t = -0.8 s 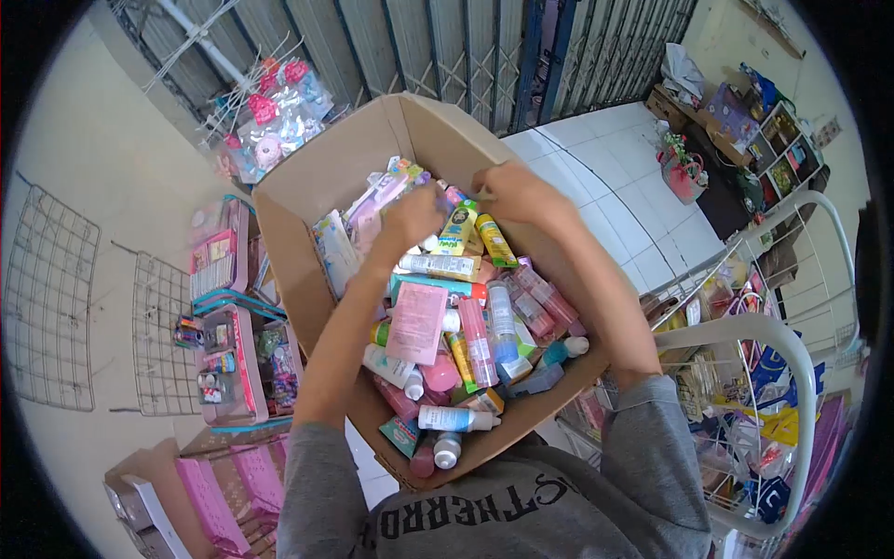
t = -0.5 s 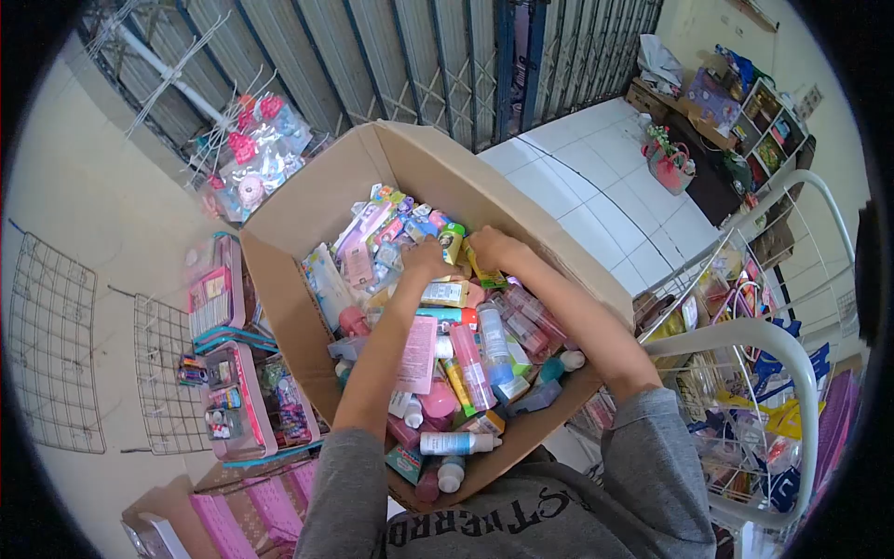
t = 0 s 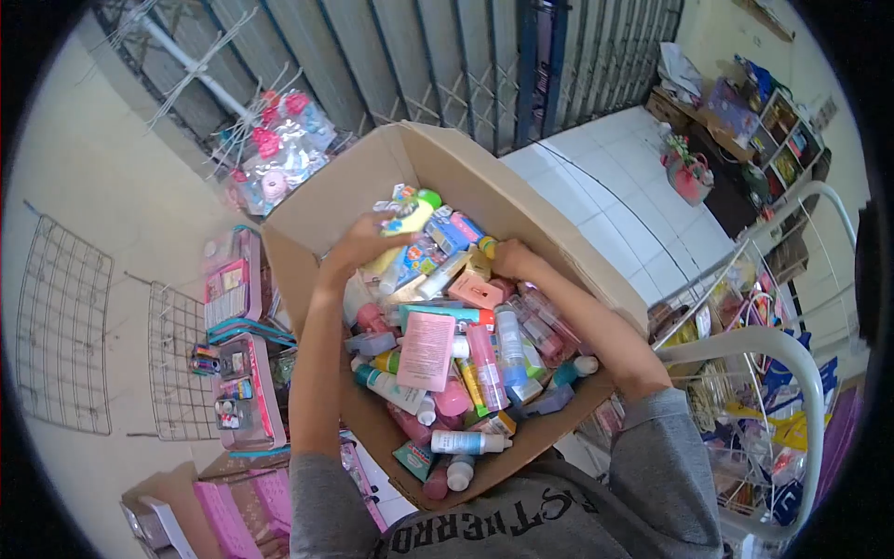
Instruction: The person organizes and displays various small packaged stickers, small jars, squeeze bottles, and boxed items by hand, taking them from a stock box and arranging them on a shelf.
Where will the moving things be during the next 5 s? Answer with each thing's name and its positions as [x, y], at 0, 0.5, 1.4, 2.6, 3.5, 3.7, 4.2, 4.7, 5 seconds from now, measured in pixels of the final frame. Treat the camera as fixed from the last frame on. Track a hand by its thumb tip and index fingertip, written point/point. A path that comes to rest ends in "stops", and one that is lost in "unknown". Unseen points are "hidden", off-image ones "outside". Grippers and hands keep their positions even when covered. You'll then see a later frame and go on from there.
yellow kiwi tube with green cap: [400, 232] [341, 345] [300, 366] [274, 453] hidden hidden hidden hidden hidden
teal melon tube with red cap: [448, 313] [448, 313] hidden [381, 307] hidden hidden hidden hidden hidden
small yellow tube with green label: [490, 250] [470, 253] [405, 374] [405, 374] hidden hidden hidden hidden hidden
left hand: [416, 241]/[397, 211] [332, 356]/[320, 321] [270, 347]/[273, 336] [236, 442]/[239, 424] unknown
right hand: [486, 265]/[490, 255] [481, 257]/[477, 238] [454, 319]/[452, 305] [354, 345]/[348, 294] unknown

